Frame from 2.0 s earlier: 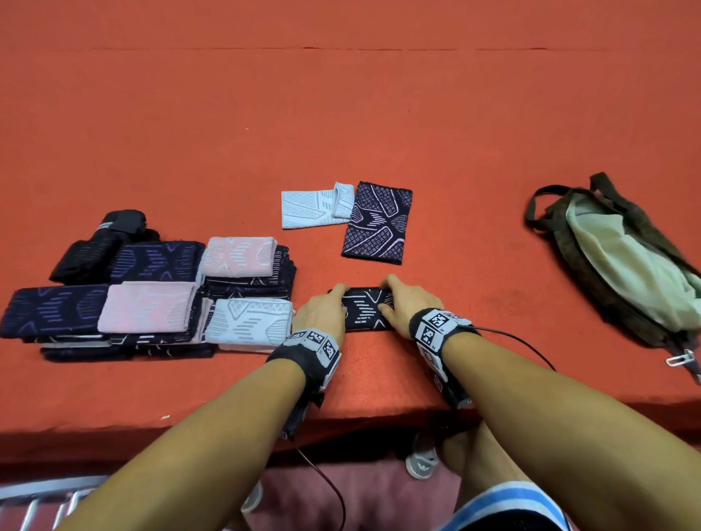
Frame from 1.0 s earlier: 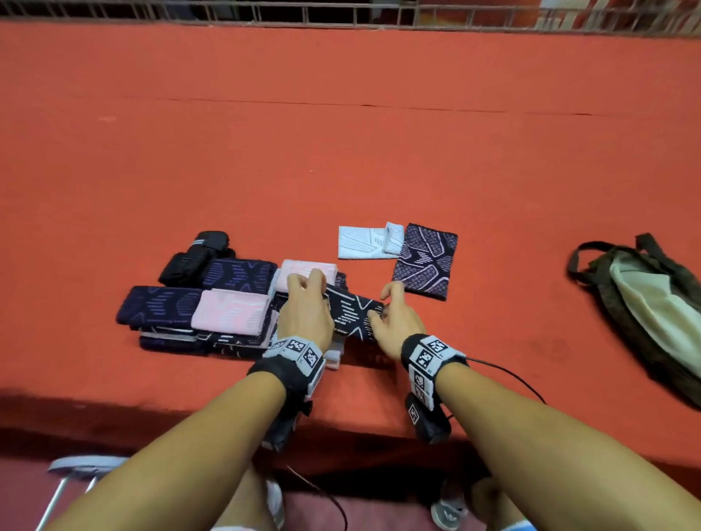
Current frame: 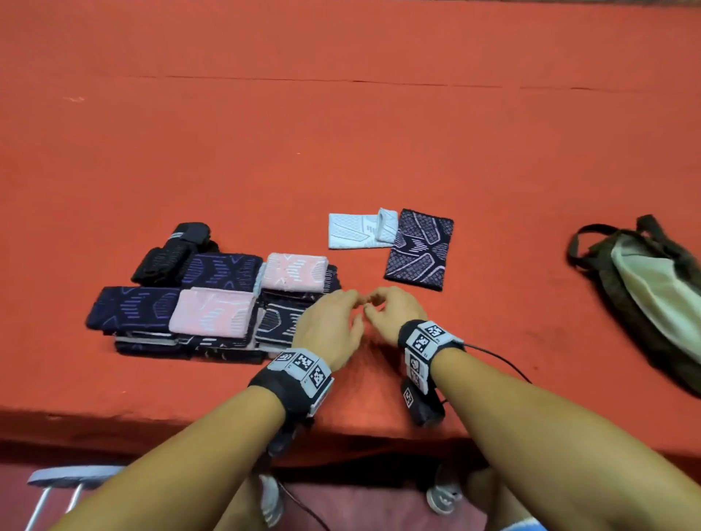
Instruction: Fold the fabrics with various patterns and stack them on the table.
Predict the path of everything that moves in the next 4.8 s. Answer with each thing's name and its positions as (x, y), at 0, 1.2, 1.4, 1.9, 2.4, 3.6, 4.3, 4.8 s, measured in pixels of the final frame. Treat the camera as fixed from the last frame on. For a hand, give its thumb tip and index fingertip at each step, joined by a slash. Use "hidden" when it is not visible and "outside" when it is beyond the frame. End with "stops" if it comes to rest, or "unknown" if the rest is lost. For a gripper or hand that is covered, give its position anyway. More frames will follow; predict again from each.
dark purple patterned fabric: (419, 249) (419, 256) (411, 280) (411, 321) (409, 318) (413, 332) stops
left hand: (361, 313)/(364, 302) (405, 286)/(401, 280) (407, 316)/(406, 311) (388, 335)/(385, 332) (382, 332)/(390, 325) (390, 328)/(381, 331) (383, 327)/(370, 327) (384, 330)/(370, 319)
right hand: (364, 306)/(364, 303) (438, 288)/(436, 288) (438, 318)/(436, 317) (437, 341)/(442, 337) (441, 329)/(438, 327) (435, 345)/(437, 327) (434, 318)/(443, 324) (432, 325)/(448, 310)

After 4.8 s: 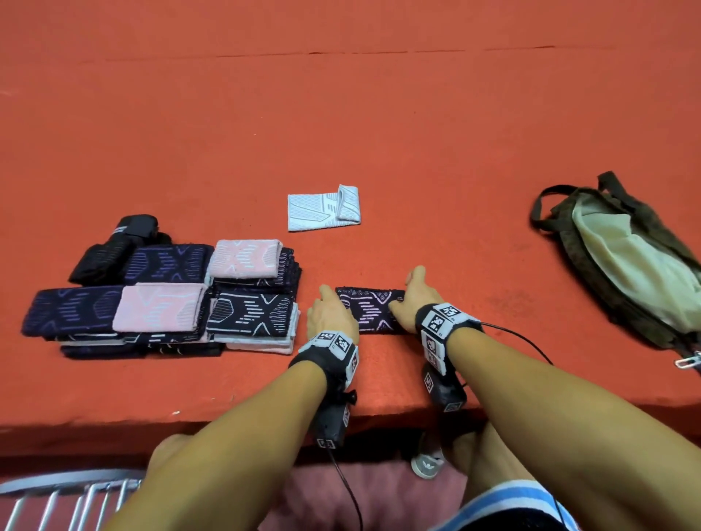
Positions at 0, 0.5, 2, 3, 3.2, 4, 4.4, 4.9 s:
dark purple patterned fabric: (370, 310) (281, 288) (241, 307) stops
white patterned fabric: (323, 209) (323, 209) (323, 209) (351, 233) (355, 255) (361, 303) stops
left hand: (345, 310)/(330, 300) (246, 279)/(254, 264) (352, 226)/(353, 214) (369, 259)/(384, 262) (356, 283)/(372, 281) (339, 316)/(332, 300) (339, 323)/(346, 310) (338, 331)/(348, 308)
right hand: (393, 300)/(409, 284) (311, 278)/(307, 278) (392, 231)/(382, 226) (393, 265)/(384, 253) (392, 289)/(381, 279) (386, 314)/(392, 316) (387, 317)/(389, 306) (373, 335)/(375, 312)

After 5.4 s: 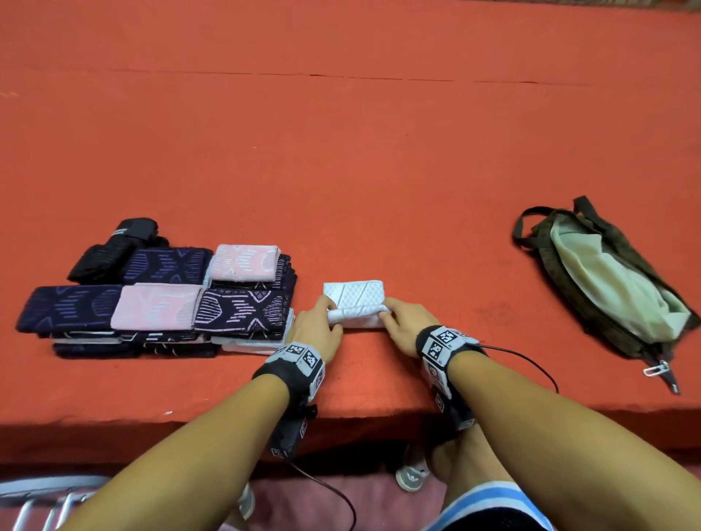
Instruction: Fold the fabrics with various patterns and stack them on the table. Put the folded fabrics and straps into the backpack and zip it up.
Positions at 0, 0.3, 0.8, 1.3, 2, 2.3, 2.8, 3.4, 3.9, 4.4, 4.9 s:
white patterned fabric: (355, 303) (359, 316) (358, 316) (354, 287) (248, 305) (254, 304) (266, 304) (257, 302) (251, 325) (314, 281) (454, 233)
small pink-topped fabric stack: (245, 265) (245, 265) (245, 265) (245, 265) (245, 265) (245, 265) (245, 265) (241, 263) (246, 268) (338, 227) (512, 193)
left hand: (338, 323)/(334, 310) (336, 320)/(331, 313) (335, 310)/(322, 306) (330, 275)/(318, 276) (235, 301)/(221, 294) (221, 300)/(235, 286) (237, 241)/(238, 234) (227, 285)/(209, 277) (241, 313)/(249, 340) (312, 263)/(291, 287) (465, 207)/(431, 227)
right hand: (380, 311)/(379, 312) (379, 327)/(386, 314) (381, 311)/(395, 309) (377, 287)/(387, 284) (266, 309)/(272, 303) (267, 304)/(270, 303) (252, 237)/(262, 237) (240, 270)/(256, 270) (244, 275)/(271, 286) (332, 237)/(342, 259) (502, 198)/(499, 218)

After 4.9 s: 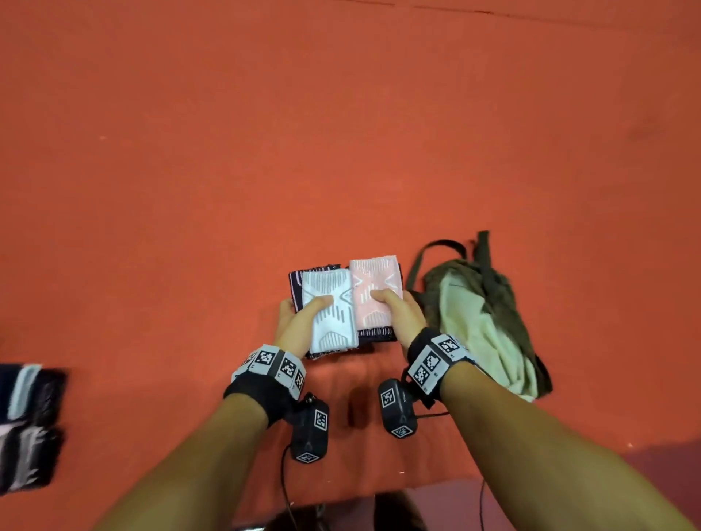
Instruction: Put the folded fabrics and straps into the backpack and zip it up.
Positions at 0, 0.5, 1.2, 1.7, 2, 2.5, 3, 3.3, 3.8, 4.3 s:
white patterned fabric: (329, 310) (382, 320) (367, 297) stops
small pink-topped fabric stack: (377, 294) (492, 319) (516, 309) (484, 302) (486, 302) (487, 271) (479, 269) (486, 265) (456, 267) (453, 269)
olive green backpack: (482, 326) (482, 326) (486, 340) (496, 312) (492, 310) (496, 296) (495, 295) (494, 292) (484, 288) (479, 293)
left hand: (331, 298)/(305, 300) (396, 309)/(375, 312) (462, 283)/(448, 281) (450, 279)/(447, 266) (440, 261)/(427, 263) (441, 273)/(439, 259) (456, 277)/(435, 277) (447, 272)/(430, 271) (449, 248)/(438, 257) (415, 263)/(385, 244)
right hand: (370, 291)/(378, 292) (490, 317)/(467, 318) (522, 304)/(499, 302) (488, 290)/(465, 310) (483, 304)/(479, 319) (487, 267)/(477, 271) (488, 265)/(487, 277) (491, 260)/(481, 270) (446, 262)/(456, 259) (444, 256)/(471, 254)

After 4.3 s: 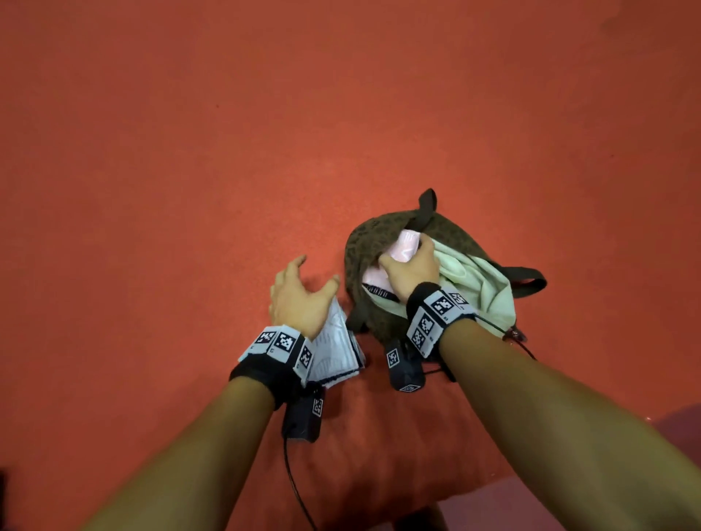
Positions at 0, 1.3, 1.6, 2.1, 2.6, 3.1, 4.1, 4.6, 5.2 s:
white patterned fabric: (333, 348) (416, 269) (459, 276) (428, 271) (418, 271) (424, 277) stops
left hand: (338, 275)/(305, 255) (428, 253)/(414, 243) (393, 273)/(365, 256) (357, 284)/(360, 293) (359, 298)/(352, 292) (252, 318)/(227, 298) outside outside (42, 431)/(36, 450)
right hand: (378, 253)/(416, 238) (418, 263)/(436, 245) (466, 269)/(476, 268) (432, 269)/(449, 262) (426, 268)/(449, 216) (261, 296)/(264, 263) outside outside (88, 392)/(97, 370)

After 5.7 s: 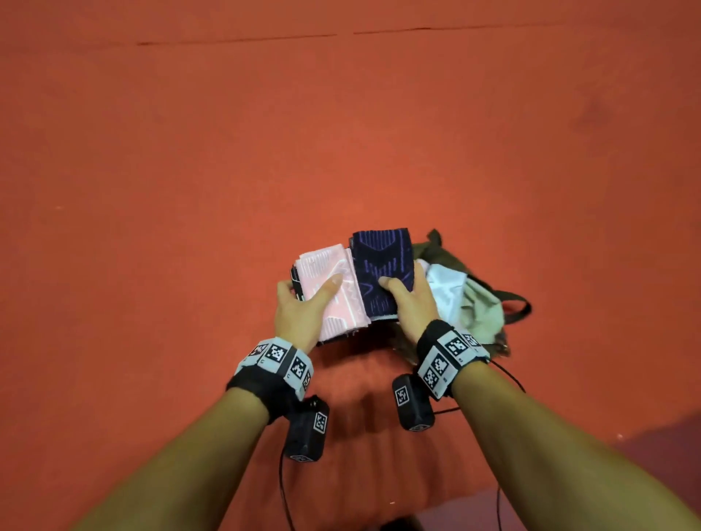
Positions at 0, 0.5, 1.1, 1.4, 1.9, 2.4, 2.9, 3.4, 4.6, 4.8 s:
wide pink-topped fabric stack: (330, 291) (389, 313) (404, 322) stops
navy-topped fabric stack: (383, 273) (507, 299) (485, 297) (478, 294) (485, 294) (476, 310) (476, 312) (475, 305) (465, 326) hidden
olive green backpack: (447, 303) (447, 303) (447, 303) (433, 303) (448, 307) (447, 309) (431, 315) (439, 302) (432, 303) (429, 303)
left hand: (336, 277)/(307, 284) (352, 316)/(334, 330) (374, 315)/(366, 296) (440, 331)/(447, 361) (451, 354)/(460, 379) (457, 261)/(459, 267) (455, 279)/(454, 280) (457, 248)/(460, 231) (368, 251)/(361, 247) (376, 261)/(375, 257)
right hand: (379, 279)/(387, 265) (495, 302)/(501, 301) (474, 300)/(478, 298) (471, 298)/(467, 301) (472, 304)/(472, 304) (463, 312)/(461, 310) (465, 304)/(469, 308) (473, 305)/(471, 310) (446, 264)/(441, 253) (427, 280)/(428, 264)

